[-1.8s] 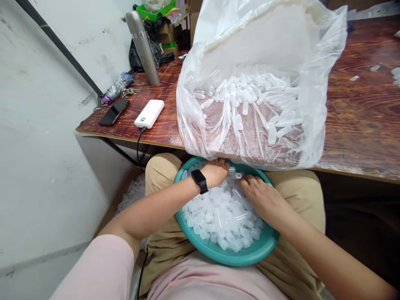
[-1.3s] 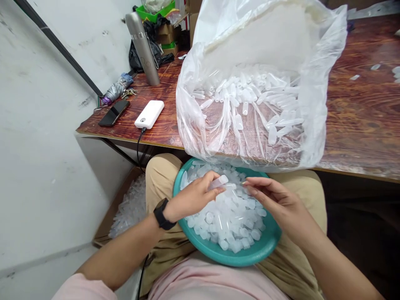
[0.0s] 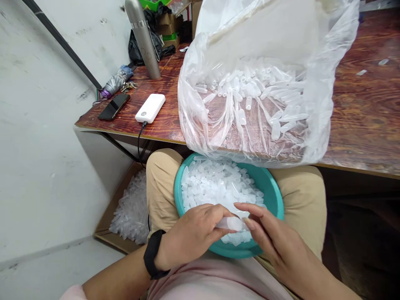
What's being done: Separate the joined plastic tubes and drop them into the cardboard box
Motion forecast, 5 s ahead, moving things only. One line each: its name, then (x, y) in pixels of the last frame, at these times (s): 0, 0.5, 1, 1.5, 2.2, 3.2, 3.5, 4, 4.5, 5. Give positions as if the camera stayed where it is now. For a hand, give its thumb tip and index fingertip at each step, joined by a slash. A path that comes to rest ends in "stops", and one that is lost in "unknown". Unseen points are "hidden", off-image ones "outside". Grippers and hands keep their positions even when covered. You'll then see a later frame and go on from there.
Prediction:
bunch of translucent plastic tubes: (230, 223) (230, 224) (229, 225) (221, 187) (211, 187) (212, 202) (216, 202) (202, 181) (224, 170) (215, 193)
left hand: (232, 228)/(231, 220) (233, 228)/(232, 225) (227, 227)/(231, 225) (232, 194)/(219, 185) (223, 184)/(217, 180) (226, 202)/(223, 197) (223, 199)/(220, 194) (216, 180)/(217, 177) (218, 173)/(218, 174) (232, 200)/(229, 193)
right hand: (249, 224)/(236, 206) (248, 231)/(236, 204) (243, 225)/(230, 210) (250, 182)/(236, 176) (239, 192)/(232, 181) (246, 212)/(238, 192) (245, 212)/(238, 193) (241, 190)/(234, 180) (239, 183)/(229, 178) (245, 194)/(238, 183)

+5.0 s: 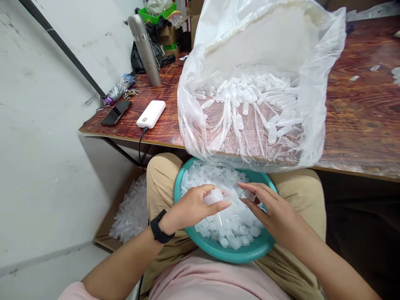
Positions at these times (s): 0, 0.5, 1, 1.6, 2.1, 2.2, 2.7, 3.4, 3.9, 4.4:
bunch of translucent plastic tubes: (214, 197) (219, 212) (225, 229) (223, 241) hidden hidden hidden hidden hidden hidden
bunch of translucent plastic tubes: hidden hidden hidden hidden hidden hidden hidden (225, 207) (230, 222) (232, 225)
left hand: (231, 203)/(227, 196) (219, 210)/(225, 206) (218, 219)/(231, 216) (218, 225)/(225, 223) (134, 201)/(130, 192) (145, 195)/(145, 185) (232, 190)/(224, 184) (232, 213)/(232, 202) (234, 229)/(234, 221) (236, 232)/(235, 224)
right hand: (244, 197)/(236, 186) (240, 219)/(226, 199) (244, 226)/(233, 202) (233, 225)/(222, 213) (248, 190)/(239, 186) (246, 189)/(235, 184) (244, 187)/(234, 184) (249, 213)/(239, 202) (247, 229)/(235, 206) (247, 234)/(233, 207)

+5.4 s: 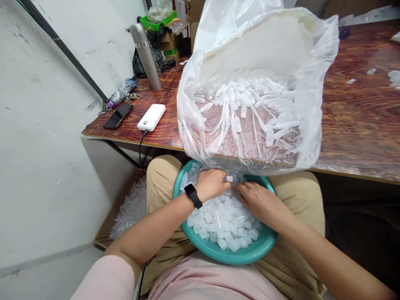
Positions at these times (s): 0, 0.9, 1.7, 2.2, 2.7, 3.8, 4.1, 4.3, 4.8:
bunch of translucent plastic tubes: (229, 178) (236, 208) (233, 218) (235, 218) (235, 217) (228, 188) (224, 199) (227, 208) (232, 224)
left hand: (232, 181)/(225, 181) (234, 215)/(236, 204) (236, 222)/(237, 212) (238, 225)/(237, 213) (232, 218)/(237, 213) (237, 195)/(231, 192) (240, 208)/(234, 205) (238, 215)/(235, 206) (226, 217)/(239, 214)
right hand: (241, 193)/(236, 194) (248, 217)/(239, 199) (249, 223)/(240, 200) (248, 225)/(238, 201) (247, 216)/(235, 202) (251, 190)/(239, 185) (248, 204)/(241, 190) (249, 216)/(241, 200) (253, 222)/(242, 202)

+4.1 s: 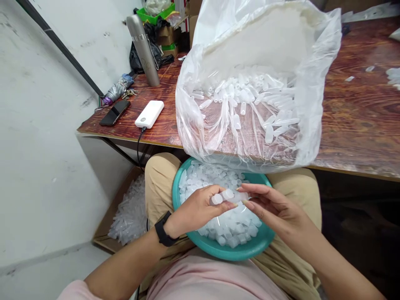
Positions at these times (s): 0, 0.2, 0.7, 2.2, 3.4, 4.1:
bunch of translucent plastic tubes: (223, 197) (225, 206) (230, 222) (241, 245) (236, 191) (234, 223)
left hand: (238, 205)/(232, 202) (237, 212)/(234, 204) (225, 215)/(238, 212) (244, 242)/(255, 240) (237, 198)/(234, 197) (229, 214)/(239, 212)
right hand: (247, 201)/(240, 188) (248, 213)/(239, 197) (251, 219)/(240, 199) (264, 241)/(235, 209) (252, 191)/(243, 189) (255, 227)/(244, 211)

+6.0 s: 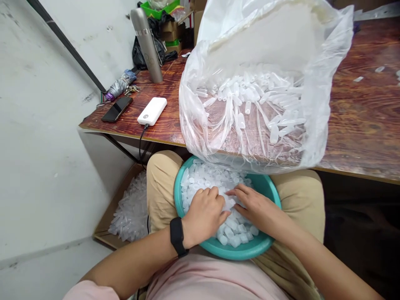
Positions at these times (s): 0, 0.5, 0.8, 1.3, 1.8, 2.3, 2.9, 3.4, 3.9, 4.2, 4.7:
bunch of translucent plastic tubes: hidden (211, 201) (220, 207) (231, 223) (230, 229) (232, 229) (206, 170) (221, 195) (222, 210) (216, 194) (206, 187)
left hand: (230, 215)/(221, 204) (218, 206)/(219, 198) (226, 216)/(225, 205) (234, 228)/(233, 218) (233, 235)/(231, 226) (233, 233)/(232, 229) (197, 171)/(204, 168) (214, 201)/(222, 195) (222, 224)/(218, 217) (224, 200)/(225, 202) (217, 186)/(214, 185)
right hand: (236, 202)/(226, 195) (234, 195)/(228, 192) (242, 209)/(233, 198) (243, 226)/(233, 204) (241, 236)/(231, 212) (244, 229)/(231, 214) (212, 177)/(205, 168) (231, 194)/(221, 187) (241, 205)/(233, 205) (242, 198)/(231, 189) (238, 208)/(237, 196)

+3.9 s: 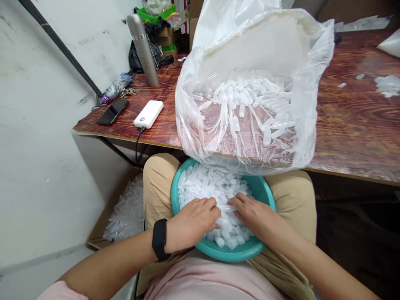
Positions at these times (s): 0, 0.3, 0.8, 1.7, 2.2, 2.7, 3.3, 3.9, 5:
bunch of translucent plastic tubes: (219, 212) (212, 196) (203, 189) (228, 197) (213, 201) (213, 203) (203, 186) (217, 186) (202, 205)
left hand: (219, 226)/(214, 219) (220, 202)/(221, 204) (213, 187)/(210, 187) unknown
right hand: (237, 206)/(229, 206) (238, 200)/(226, 190) (234, 209)/(233, 198) (230, 213)/(246, 201) (240, 210)/(231, 199) (235, 211)/(232, 191) (233, 197)/(229, 183) (233, 190)/(226, 187) (227, 210)/(222, 196)

